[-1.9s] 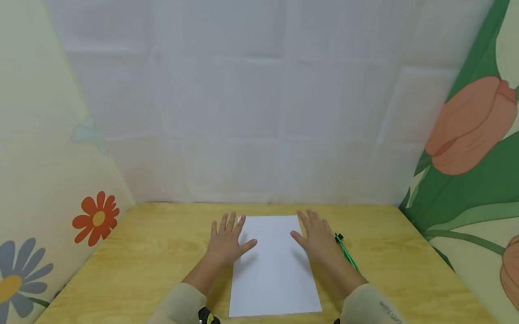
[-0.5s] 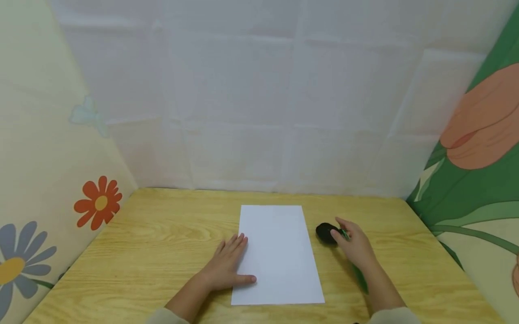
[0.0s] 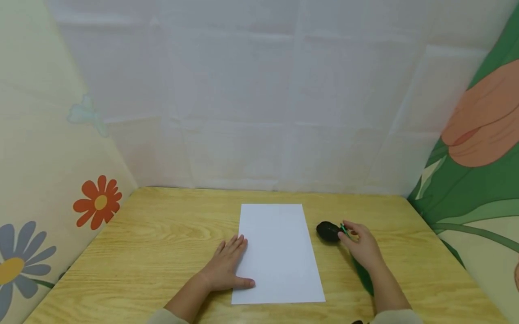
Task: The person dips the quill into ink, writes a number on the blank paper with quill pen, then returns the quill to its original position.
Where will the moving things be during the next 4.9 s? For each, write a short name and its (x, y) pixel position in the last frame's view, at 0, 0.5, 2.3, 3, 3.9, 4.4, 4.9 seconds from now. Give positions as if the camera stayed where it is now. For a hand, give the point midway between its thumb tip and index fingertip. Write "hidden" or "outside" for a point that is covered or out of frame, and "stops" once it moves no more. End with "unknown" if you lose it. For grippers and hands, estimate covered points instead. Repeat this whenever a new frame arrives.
green quill pen: (359, 265) (359, 266) (360, 263) (356, 258) (353, 245) (379, 243) (383, 238)
right hand: (332, 227) (335, 231) (341, 231) (341, 225) (347, 221) (344, 217) (341, 219)

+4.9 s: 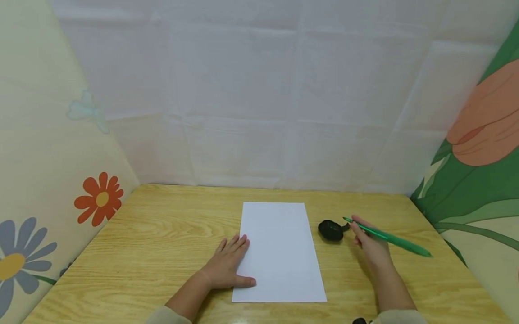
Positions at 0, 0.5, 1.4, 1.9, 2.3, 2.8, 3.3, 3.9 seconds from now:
green quill pen: (386, 237) (383, 235) (370, 229) (364, 227) (365, 228) (364, 227) (345, 222) (330, 219)
right hand: (344, 218) (339, 221) (329, 227) (325, 230) (325, 229) (323, 222) (307, 219) (293, 217)

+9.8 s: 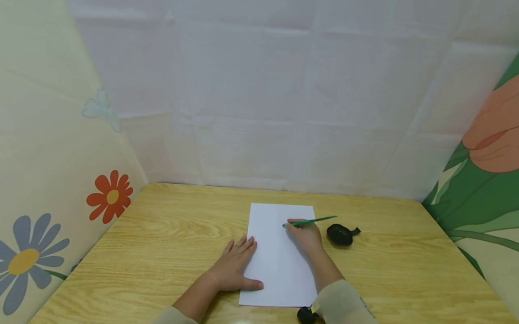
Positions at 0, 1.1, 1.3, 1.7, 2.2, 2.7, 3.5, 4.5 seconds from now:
right hand: (278, 224) (275, 226) (275, 227) (274, 227) (274, 228) (272, 230) (271, 231) (269, 235)

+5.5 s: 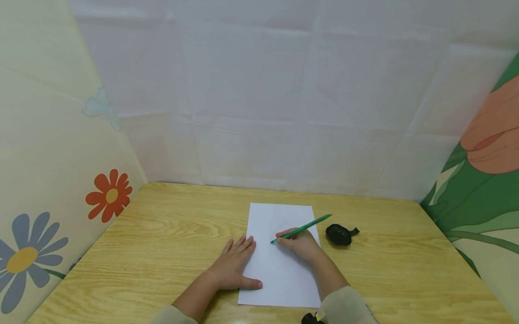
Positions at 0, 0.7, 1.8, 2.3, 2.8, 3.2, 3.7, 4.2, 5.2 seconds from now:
green quill pen: (302, 229) (301, 230) (302, 233) (303, 235) (304, 237) (304, 238) (306, 239) (308, 240) (312, 242)
right hand: (268, 239) (267, 241) (268, 246) (269, 249) (270, 252) (271, 254) (273, 256) (275, 258) (279, 259)

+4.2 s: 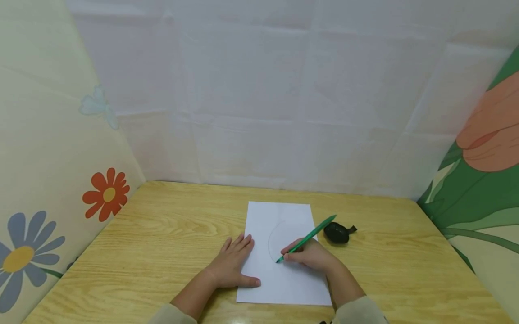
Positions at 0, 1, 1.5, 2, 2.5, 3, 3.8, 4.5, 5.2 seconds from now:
green quill pen: (307, 238) (310, 240) (313, 240) (316, 240) (319, 238) (321, 237) (322, 236) stops
right hand: (273, 256) (277, 257) (280, 258) (283, 257) (286, 255) (288, 253) (288, 250) (289, 246) (288, 243)

